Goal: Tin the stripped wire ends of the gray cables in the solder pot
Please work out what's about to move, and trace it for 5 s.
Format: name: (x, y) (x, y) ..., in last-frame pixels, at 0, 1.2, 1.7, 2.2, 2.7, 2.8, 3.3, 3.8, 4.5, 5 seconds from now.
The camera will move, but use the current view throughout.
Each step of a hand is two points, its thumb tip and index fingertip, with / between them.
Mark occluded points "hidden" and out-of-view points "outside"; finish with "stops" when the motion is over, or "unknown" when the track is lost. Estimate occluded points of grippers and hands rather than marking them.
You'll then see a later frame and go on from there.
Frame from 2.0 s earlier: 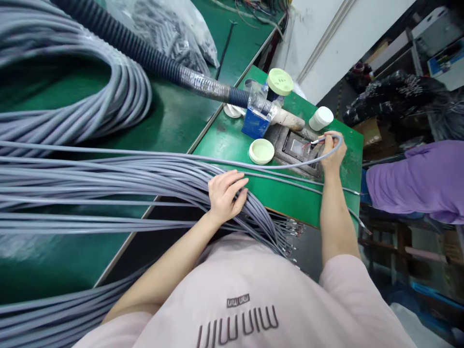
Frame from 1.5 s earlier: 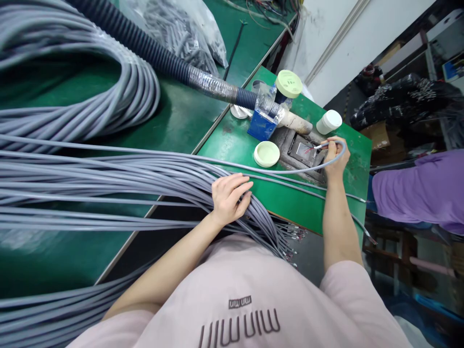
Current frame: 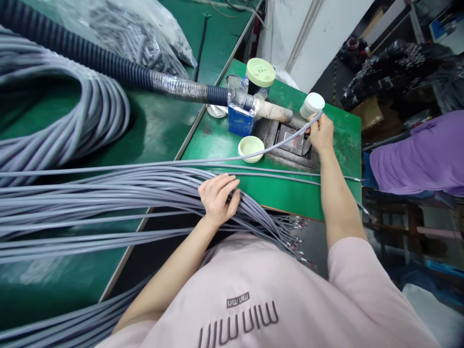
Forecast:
gray cable with stripped wire ends: (290, 138) (268, 248) (283, 244) (292, 240) (293, 239) (293, 239) (287, 230) (284, 230) (285, 228) (287, 227)
left hand: (237, 191)/(239, 183) (261, 228)/(271, 222) (280, 232)/(283, 228) (297, 234)/(287, 241) (300, 233)/(284, 245) (299, 233)/(284, 246) (284, 222)/(283, 227) (277, 220)/(278, 226) (281, 219)/(279, 230) (284, 225)/(283, 217)
right hand: (310, 116)/(307, 121) (279, 255)/(259, 270) (286, 244)/(281, 242) (289, 239)/(285, 248) (289, 241)/(284, 248) (289, 239)/(284, 247) (283, 233)/(283, 242) (280, 233)/(280, 241) (284, 230)/(278, 237) (286, 228)/(279, 235)

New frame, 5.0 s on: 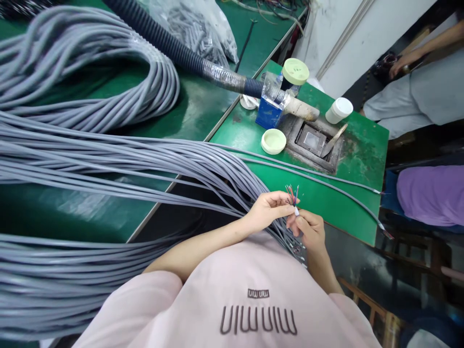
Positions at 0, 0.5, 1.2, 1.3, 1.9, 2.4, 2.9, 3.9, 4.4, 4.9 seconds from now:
gray cable with stripped wire ends: (298, 216) (298, 214) (296, 220) (296, 220) (306, 212) (312, 208) (303, 191) (311, 188) (311, 188) (339, 244)
left hand: (297, 210)/(296, 205) (296, 204)/(293, 211) (294, 198)/(293, 201) (295, 202)/(292, 204) (298, 197)/(292, 193) (284, 180)/(283, 177) (275, 186)/(280, 185) (274, 186)/(280, 184) (274, 186)/(280, 183) (279, 183)/(281, 179)
right hand: (296, 218)/(288, 224) (296, 218)/(289, 224) (294, 221)/(287, 231) (294, 222)/(287, 231) (294, 206)/(301, 189) (299, 160)/(300, 169) (279, 139)/(285, 146) (319, 141)/(324, 148) (318, 142)/(324, 149) (388, 225)/(375, 232)

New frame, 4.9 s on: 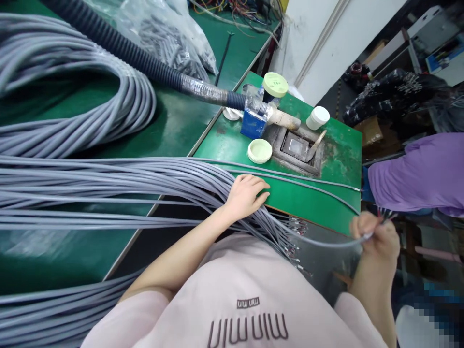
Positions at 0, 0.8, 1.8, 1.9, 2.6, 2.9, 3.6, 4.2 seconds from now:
gray cable with stripped wire ends: (315, 189) (327, 222) (276, 220) (274, 219) (267, 216) stops
left hand: (269, 193)/(271, 188) (276, 222)/(274, 218) (280, 221)/(281, 220) (273, 212)/(272, 208) (265, 200)/(256, 198) (262, 199)/(257, 195) (258, 194)/(253, 197) (263, 199)/(257, 198)
right hand: (369, 223)/(359, 230) (359, 211)/(346, 200) (276, 226)/(272, 238) (273, 225)/(271, 236) (267, 222)/(271, 235) (265, 222)/(269, 234) stops

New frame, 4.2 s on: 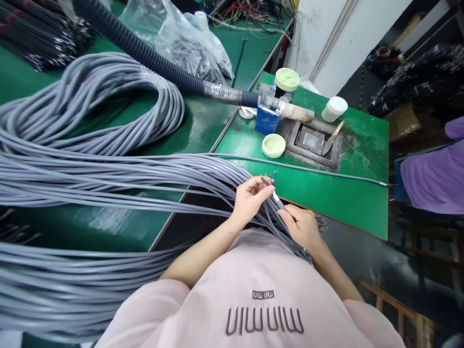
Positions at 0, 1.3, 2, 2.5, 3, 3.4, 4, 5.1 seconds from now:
gray cable with stripped wire ends: (280, 205) (298, 211) (305, 199) (306, 216) (308, 202) (312, 201) (320, 203) (319, 201)
left hand: (275, 187)/(270, 187) (289, 194)/(285, 195) (292, 193)/(287, 193) (278, 182)/(277, 181) (272, 183)/(275, 180) stops
right hand: (280, 211)/(282, 222) (286, 213)/(287, 191) (297, 195)/(291, 193) (290, 156)/(291, 166) (279, 140)/(283, 143) (296, 132)/(299, 135) (318, 138)/(321, 140) (316, 138)/(319, 139)

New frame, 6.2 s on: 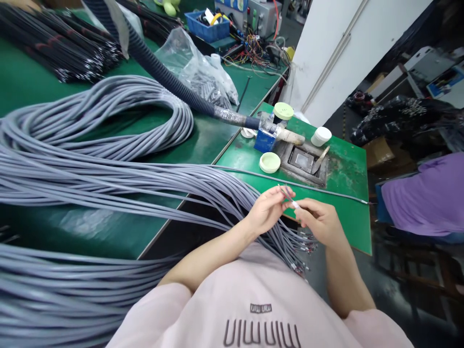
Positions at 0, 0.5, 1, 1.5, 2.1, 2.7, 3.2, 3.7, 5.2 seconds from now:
gray cable with stripped wire ends: (299, 209) (293, 209) (295, 215) (289, 213) (288, 214) (286, 218) (285, 212) (281, 213) (299, 232)
left hand: (287, 195)/(288, 198) (290, 204)/(295, 204) (297, 217)/(299, 216) (291, 213)/(289, 213) (292, 215)/(289, 214) (290, 221)/(286, 221) (289, 213)/(285, 213) (283, 208)/(282, 207) (272, 184)/(270, 189)
right hand: (293, 210)/(288, 211) (294, 209)/(288, 211) (291, 192)/(290, 204) (285, 196)/(288, 199) (282, 195)/(285, 203) (281, 198)/(285, 204) (291, 192)/(292, 199) (287, 199)/(285, 207) (284, 218)/(280, 210)

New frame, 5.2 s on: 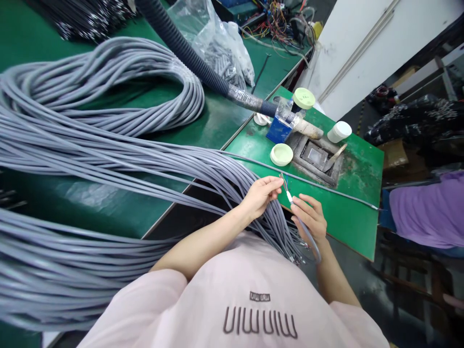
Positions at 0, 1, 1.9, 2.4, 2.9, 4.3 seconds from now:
gray cable with stripped wire ends: (308, 234) (349, 228) (331, 193) (347, 199) (341, 189) (299, 231)
left hand: (286, 180)/(282, 185) (269, 179)/(269, 178) (268, 181)/(270, 179) (267, 182)/(270, 178) (267, 182)/(271, 178) (305, 220)/(302, 228)
right hand: (292, 216)/(290, 209) (314, 151)/(309, 149) (291, 137)/(290, 140) (323, 134)/(319, 137) (337, 141)/(333, 146) (303, 232)/(300, 232)

